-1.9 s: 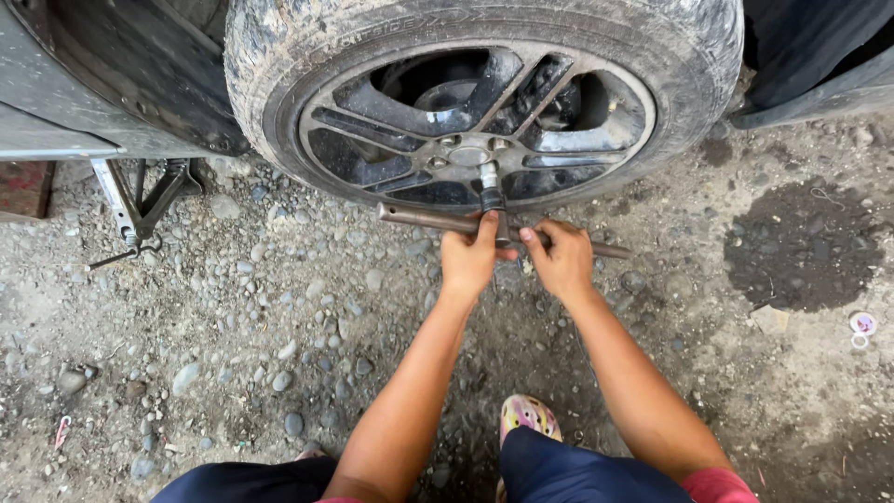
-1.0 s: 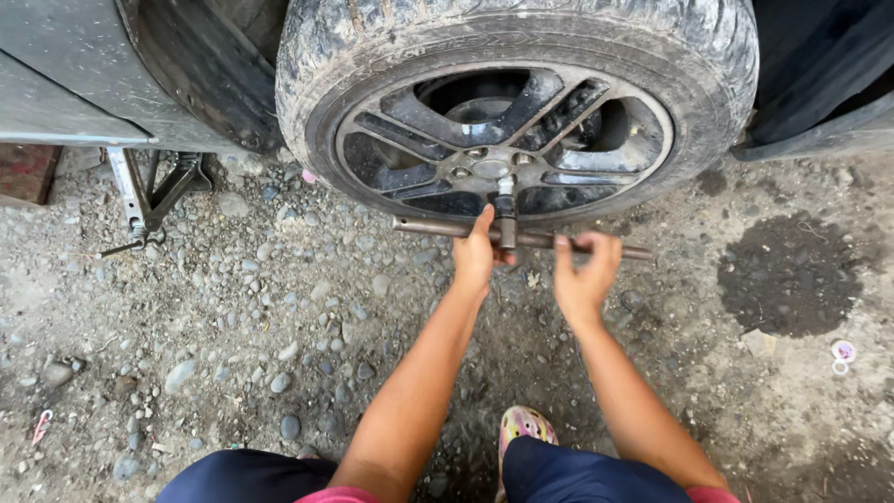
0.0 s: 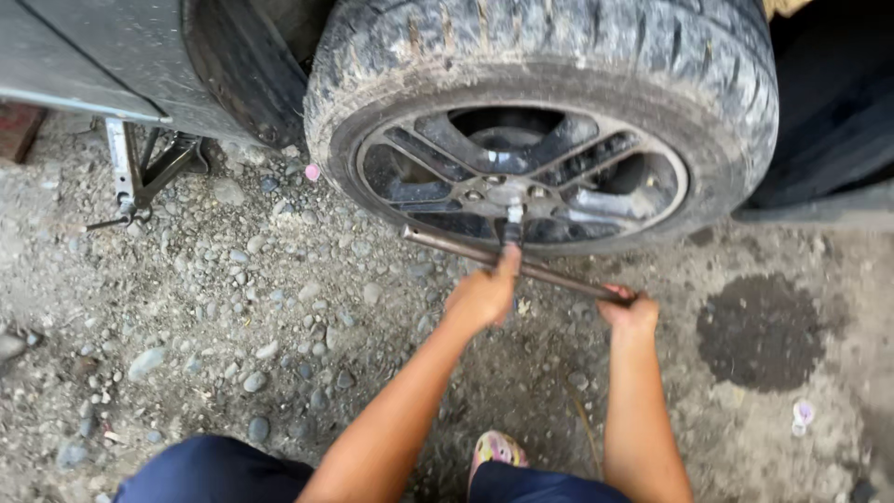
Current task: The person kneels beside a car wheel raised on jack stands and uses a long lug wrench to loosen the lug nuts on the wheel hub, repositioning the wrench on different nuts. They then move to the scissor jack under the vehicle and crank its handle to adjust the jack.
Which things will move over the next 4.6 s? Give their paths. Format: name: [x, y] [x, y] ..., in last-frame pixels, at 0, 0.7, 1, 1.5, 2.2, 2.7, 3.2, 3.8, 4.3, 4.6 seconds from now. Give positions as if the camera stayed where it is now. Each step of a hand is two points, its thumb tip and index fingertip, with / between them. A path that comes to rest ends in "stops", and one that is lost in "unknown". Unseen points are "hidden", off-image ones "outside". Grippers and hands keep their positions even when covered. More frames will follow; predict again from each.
metal T-handle lug wrench: [511, 264] [512, 261] [521, 266] [531, 259] [474, 246] [526, 255] [531, 258] [530, 249] [517, 257] [519, 254]
left hand: [521, 267]/[500, 292] [447, 248]/[442, 249] [452, 254]/[449, 253] [500, 286]/[477, 251] [434, 211]/[462, 220] [448, 233]/[475, 244] [511, 239]/[536, 281] [570, 264]/[537, 253] [496, 229]/[494, 240] [469, 225]/[493, 242]
right hand: [647, 285]/[637, 284] [657, 270]/[645, 275] [658, 245]/[643, 239] [860, 148]/[826, 187] [455, 244]/[477, 244] [576, 243]/[601, 257] [666, 246]/[681, 254] [549, 233]/[610, 243] [560, 173]/[581, 200] [543, 272]/[549, 248]

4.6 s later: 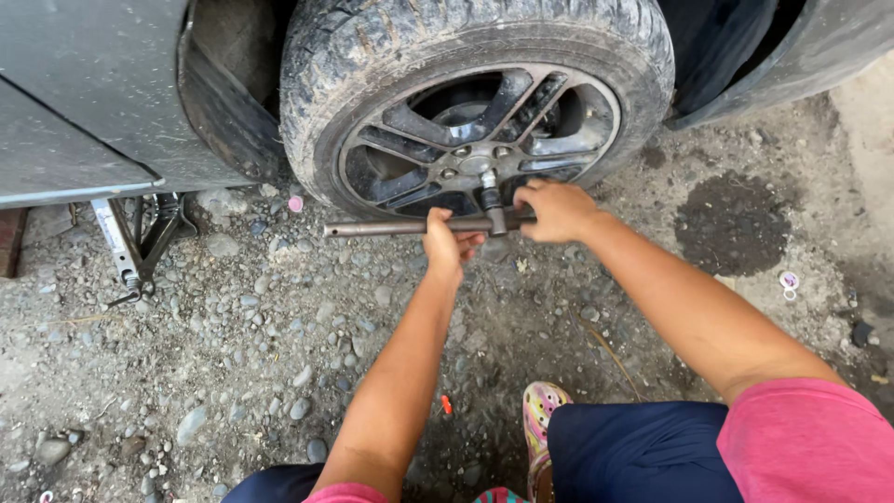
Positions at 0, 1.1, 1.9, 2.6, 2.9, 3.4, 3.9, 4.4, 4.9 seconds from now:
metal T-handle lug wrench: [496, 222] [501, 223] [490, 211] [499, 224] [503, 223] [507, 215] [493, 202] [492, 227] [495, 226]
left hand: [445, 211]/[471, 221] [527, 234]/[471, 202] [511, 215]/[487, 212] [483, 222]/[509, 247] [524, 234]/[504, 238] [545, 220]/[505, 210] [517, 210]/[484, 204] [474, 210]/[479, 221] [523, 233]/[513, 249]
right hand: [521, 229]/[520, 208] [527, 204]/[562, 201] [496, 168]/[527, 162] [508, 209]/[538, 219] [519, 202]/[549, 212] [537, 189]/[569, 186] [421, 226]/[440, 211] [511, 273]/[533, 275] [535, 229]/[540, 218]

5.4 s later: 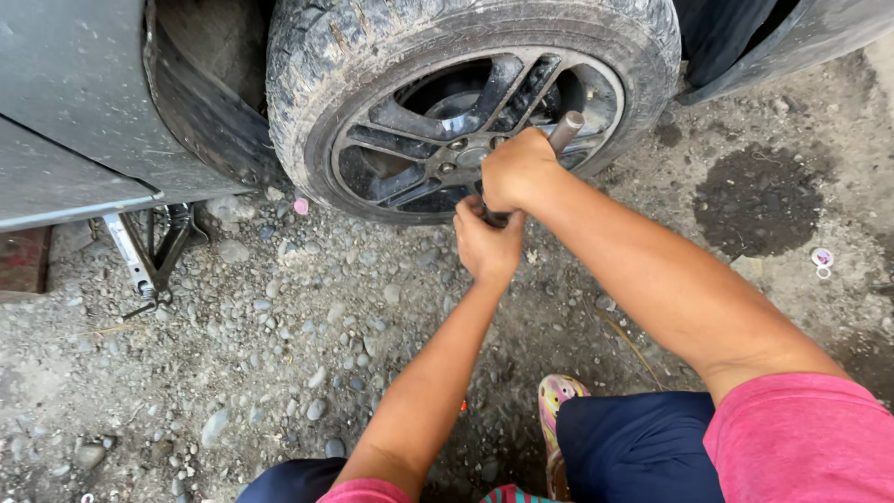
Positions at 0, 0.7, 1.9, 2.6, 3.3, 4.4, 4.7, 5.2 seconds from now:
metal T-handle lug wrench: [497, 210] [480, 212] [508, 231] [466, 219] stops
left hand: [528, 210]/[476, 198] [490, 205]/[481, 194] [492, 221]/[506, 214] [442, 213]/[456, 210] [439, 217]/[454, 214] [417, 228]/[406, 224] [452, 228]/[438, 223] [444, 234]/[438, 226]
right hand: [505, 199]/[514, 188] [421, 217]/[453, 208] [530, 196]/[504, 191] [489, 178]/[452, 184] [483, 183]/[460, 187] [524, 160]/[504, 184] [551, 130]/[537, 144] [554, 130]/[540, 158]

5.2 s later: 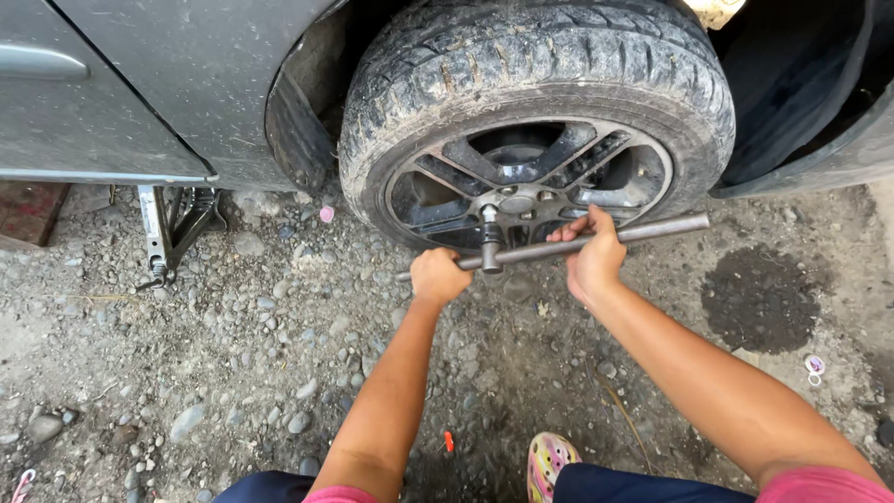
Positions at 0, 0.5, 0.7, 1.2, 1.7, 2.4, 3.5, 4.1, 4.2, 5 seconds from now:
metal T-handle lug wrench: [494, 258] [496, 262] [496, 260] [498, 269] [487, 278] [502, 284] [491, 278] [484, 282] [484, 279] [496, 278]
left hand: [467, 270]/[462, 261] [464, 272]/[462, 265] [467, 272]/[464, 264] [468, 282]/[467, 272] [459, 299]/[451, 293] [502, 305]/[492, 303] [557, 254]/[580, 266] [576, 286]/[551, 326] [492, 282]/[475, 283] [453, 305]/[436, 298]
right hand: [599, 197]/[581, 219] [824, 257]/[738, 245] [773, 198]/[696, 217] [763, 206]/[706, 243] [720, 213]/[684, 249] [655, 160]/[640, 199] [499, 275]/[512, 268] [598, 258]/[601, 267] [595, 259]/[598, 266] [606, 204]/[593, 224]

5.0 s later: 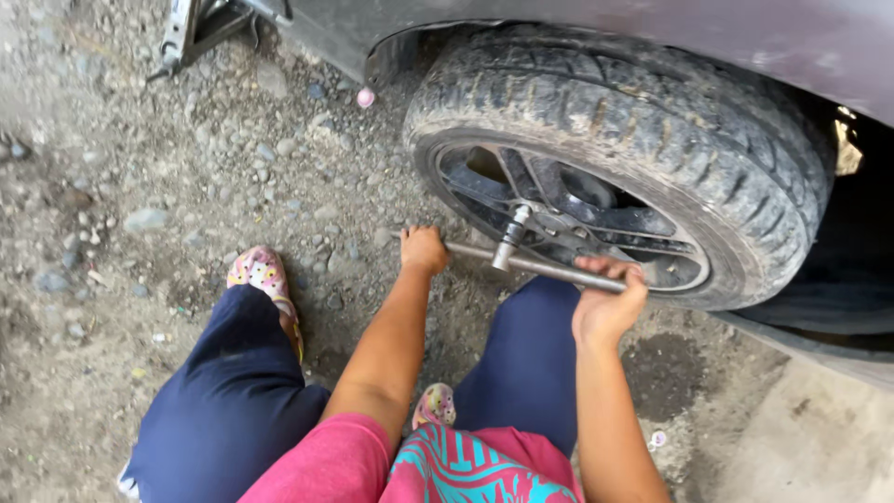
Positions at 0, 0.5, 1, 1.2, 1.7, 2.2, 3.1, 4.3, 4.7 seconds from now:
left hand: [449, 249]/[437, 233] [517, 269]/[501, 233] [504, 281]/[484, 263] [500, 278]/[483, 275] [480, 246]/[468, 222] [485, 243]/[477, 232] [507, 251]/[488, 251] [476, 214]/[487, 232] [465, 210]/[481, 226]
right hand: [641, 268]/[618, 276] [529, 199]/[524, 197] [343, 160]/[368, 166] [343, 171]/[366, 179] [404, 210]/[416, 188] [689, 294]/[665, 309] [658, 228]/[635, 255] [363, 182]/[373, 171] [520, 287]/[507, 300]

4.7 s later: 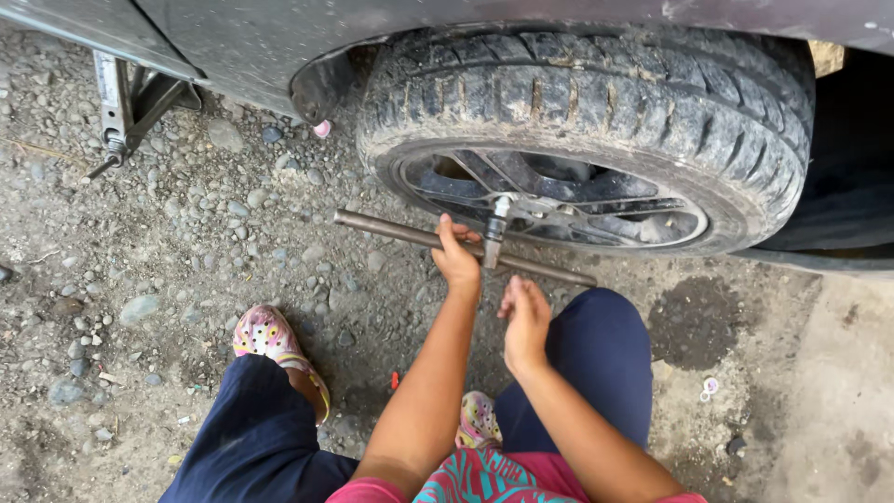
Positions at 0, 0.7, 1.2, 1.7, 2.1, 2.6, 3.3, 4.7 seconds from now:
metal T-handle lug wrench: [492, 256] [475, 248] [490, 255] [486, 259] [493, 259] [488, 257] [459, 251] [482, 235]
left hand: [442, 215]/[463, 227] [437, 237]/[451, 261] [471, 237]/[451, 228] [441, 233]/[469, 235] [456, 228]/[492, 241] [457, 246]/[496, 237] [462, 236]/[471, 241] [438, 221]/[418, 219]
right hand: [517, 279]/[507, 295] [463, 218]/[468, 214] [362, 234]/[389, 205] [546, 297]/[532, 295] [529, 258]/[533, 247] [371, 258]/[392, 198] [547, 324]/[539, 332] [511, 249]/[524, 223]

